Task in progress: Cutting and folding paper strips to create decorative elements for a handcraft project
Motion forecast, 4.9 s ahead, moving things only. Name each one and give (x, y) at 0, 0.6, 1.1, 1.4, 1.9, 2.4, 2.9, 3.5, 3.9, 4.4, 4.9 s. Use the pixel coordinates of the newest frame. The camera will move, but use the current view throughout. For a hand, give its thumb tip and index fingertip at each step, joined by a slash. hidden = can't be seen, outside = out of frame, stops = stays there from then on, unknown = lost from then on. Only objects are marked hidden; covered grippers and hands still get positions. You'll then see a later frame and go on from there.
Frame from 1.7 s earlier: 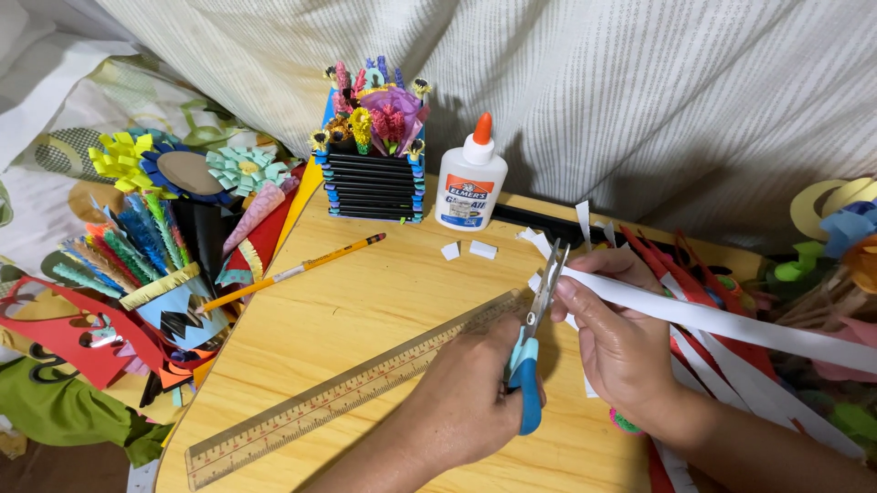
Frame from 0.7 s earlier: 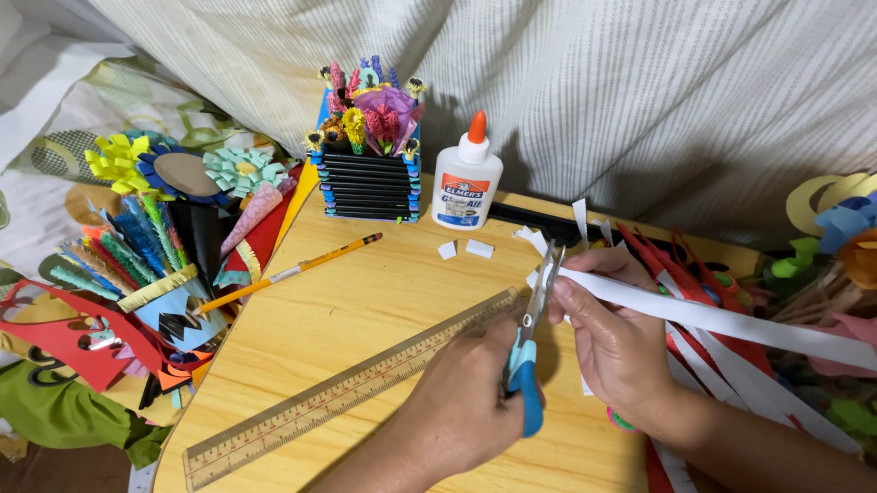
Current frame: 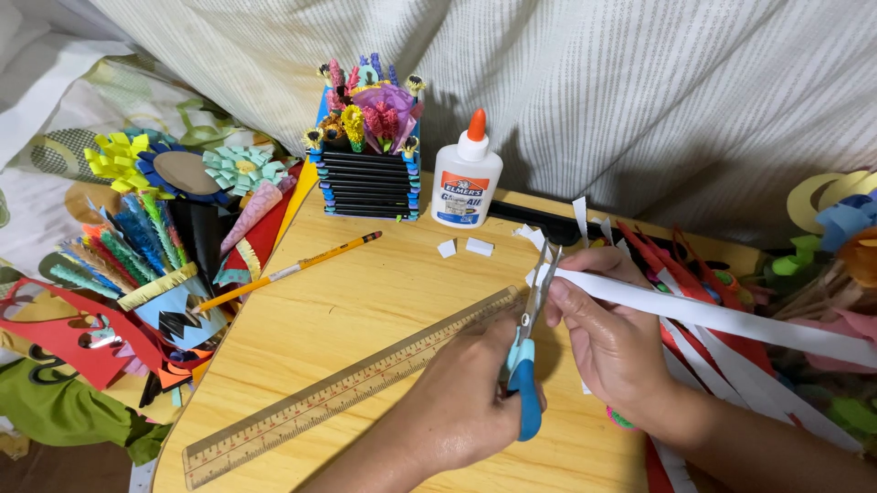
left hand: (529, 396)/(541, 342) (527, 390)/(538, 351) (518, 385)/(521, 363) (528, 395)/(536, 346) (530, 395)/(536, 363) (525, 390)/(528, 364) (520, 383)/(524, 360) (525, 395)/(546, 336) (526, 394)/(529, 352) (530, 396)/(540, 359) (531, 395)/(531, 365)

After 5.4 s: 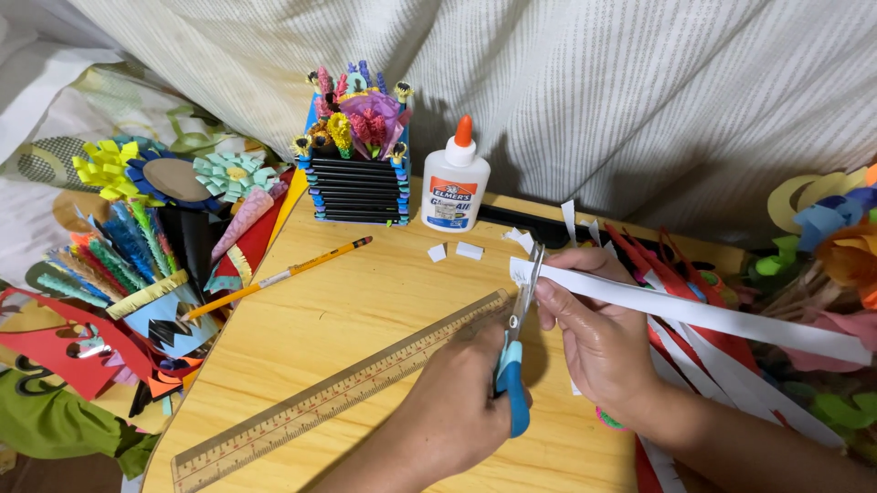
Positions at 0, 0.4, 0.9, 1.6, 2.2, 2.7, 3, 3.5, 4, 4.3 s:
long white paper strip: (689, 312) (688, 311) (686, 309) (679, 306) (683, 304) (678, 302) (676, 300) (677, 302) (677, 299) (671, 297)
left hand: (505, 389)/(512, 368) (517, 396)/(508, 378) (518, 399)/(518, 380) (528, 402)/(530, 359) (518, 394)/(520, 374) stops
right hand: (543, 287)/(552, 270) (544, 287)/(553, 268) (547, 287)/(555, 271) (546, 287)/(554, 273) (547, 284)/(557, 261) (550, 283)/(561, 249) (549, 284)/(562, 251) (551, 281)/(566, 246) stops

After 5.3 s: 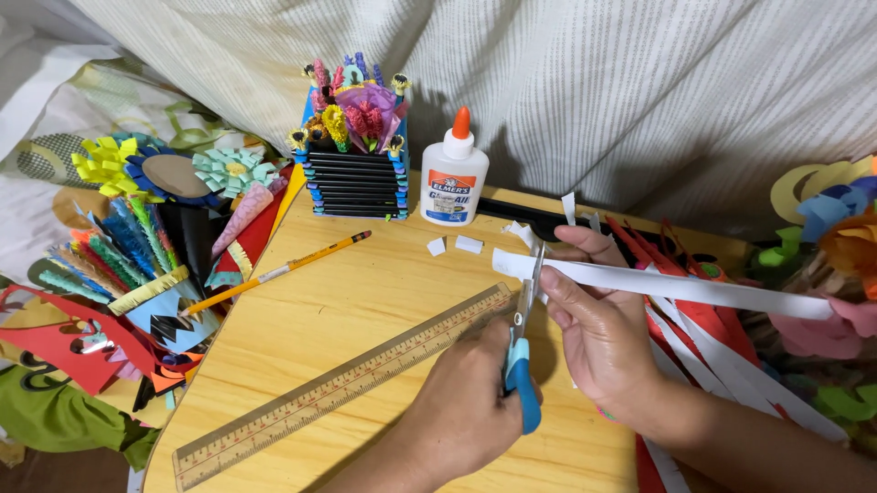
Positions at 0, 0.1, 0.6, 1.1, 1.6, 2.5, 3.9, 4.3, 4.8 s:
blue-handled scissors: (518, 325) (519, 326) (520, 327) (521, 326) (520, 325) (519, 325) (510, 313) (462, 360) (484, 369)
long white paper strip: (663, 285) (660, 285) (650, 280) (643, 276) (649, 279) (634, 274) (648, 267) (647, 266) (641, 272)
left hand: (514, 384)/(519, 366) (525, 392)/(521, 362) (531, 396)/(526, 366) (524, 390)/(525, 370) (523, 382)/(521, 370) (520, 383)/(520, 365) (522, 378)/(506, 353) (414, 376)/(452, 339) (430, 371)/(469, 337)
right hand: (546, 276)/(562, 235) (547, 277)/(560, 235) (545, 276)/(554, 235) (546, 273)/(555, 233) (546, 277)/(557, 234) (542, 274)/(551, 236) (555, 264)/(564, 254) (543, 265)/(552, 254) (529, 278)/(536, 267)

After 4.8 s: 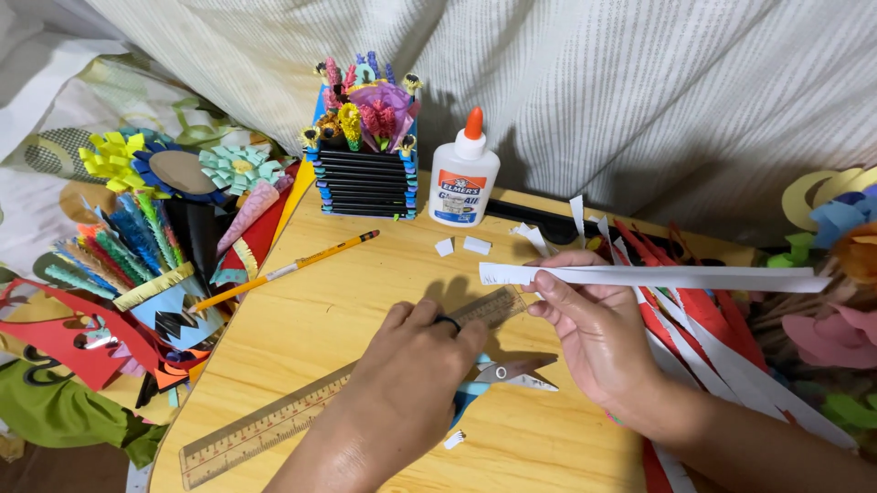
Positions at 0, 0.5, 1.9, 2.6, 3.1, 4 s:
long white paper strip: (654, 277) (652, 284) (671, 349) (643, 386) (660, 386) (638, 396)
left hand: (439, 374)/(477, 339) (454, 305)/(435, 306) (498, 317)/(492, 331) (501, 319)/(487, 324) (496, 313)/(489, 334) (489, 314)/(489, 327)
right hand: (540, 281)/(547, 270) (532, 298)/(536, 284) (506, 336)/(518, 316) (505, 338)/(517, 311) (512, 329)/(511, 305) (497, 339)/(503, 304)

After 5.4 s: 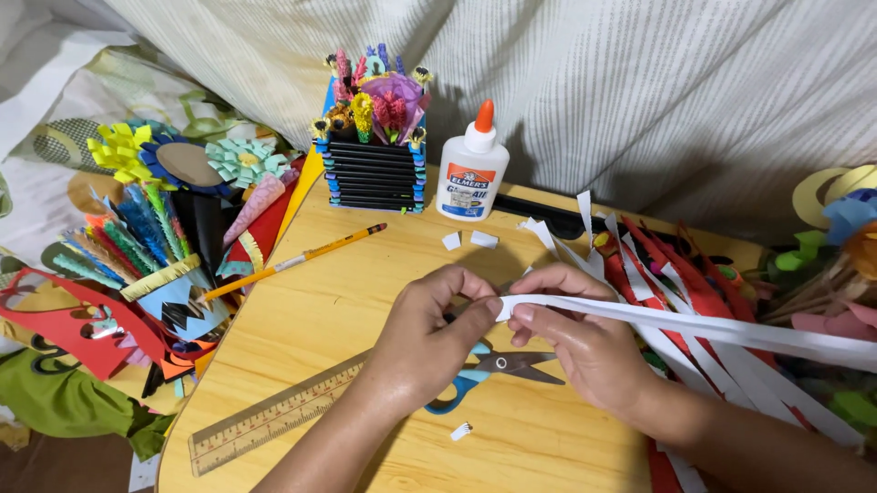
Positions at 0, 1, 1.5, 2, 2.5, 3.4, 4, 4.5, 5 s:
long white paper strip: (681, 323) (670, 299) (646, 292) (640, 297) (643, 295) (659, 300) (669, 300) (668, 305) (671, 317)
right hand: (519, 309)/(515, 295) (536, 303)/(522, 291) (533, 302)/(521, 293) (512, 336)/(513, 295) (513, 325)/(509, 288) (508, 329)/(504, 282) (509, 323)/(506, 274) (509, 323)/(504, 275) (511, 330)/(513, 270)

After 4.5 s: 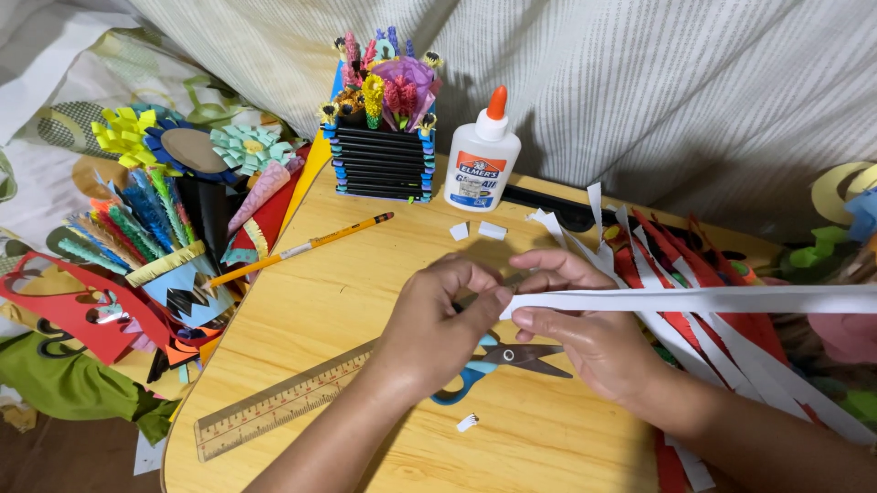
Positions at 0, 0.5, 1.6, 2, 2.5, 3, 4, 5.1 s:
blue-handled scissors: (502, 356) (502, 356) (526, 338) (536, 313) (552, 296) (546, 309) (537, 316) (537, 322)
long white paper strip: (682, 300) (685, 312) (723, 263) (761, 257) (767, 287) (724, 311) (711, 321) (714, 321)
left hand: (507, 291)/(503, 307) (506, 293)/(505, 312) (467, 364)/(469, 347) (499, 366)/(525, 251) (536, 358)/(561, 260) (563, 372)/(549, 318) (528, 378)/(542, 323) (516, 382)/(530, 340)
right hand: (517, 315)/(513, 267) (520, 323)/(522, 262) (614, 239)/(610, 218) (654, 210)/(656, 188) (643, 227)/(638, 208) (592, 271)/(608, 255) (576, 285)/(594, 271) (576, 285)/(592, 266)

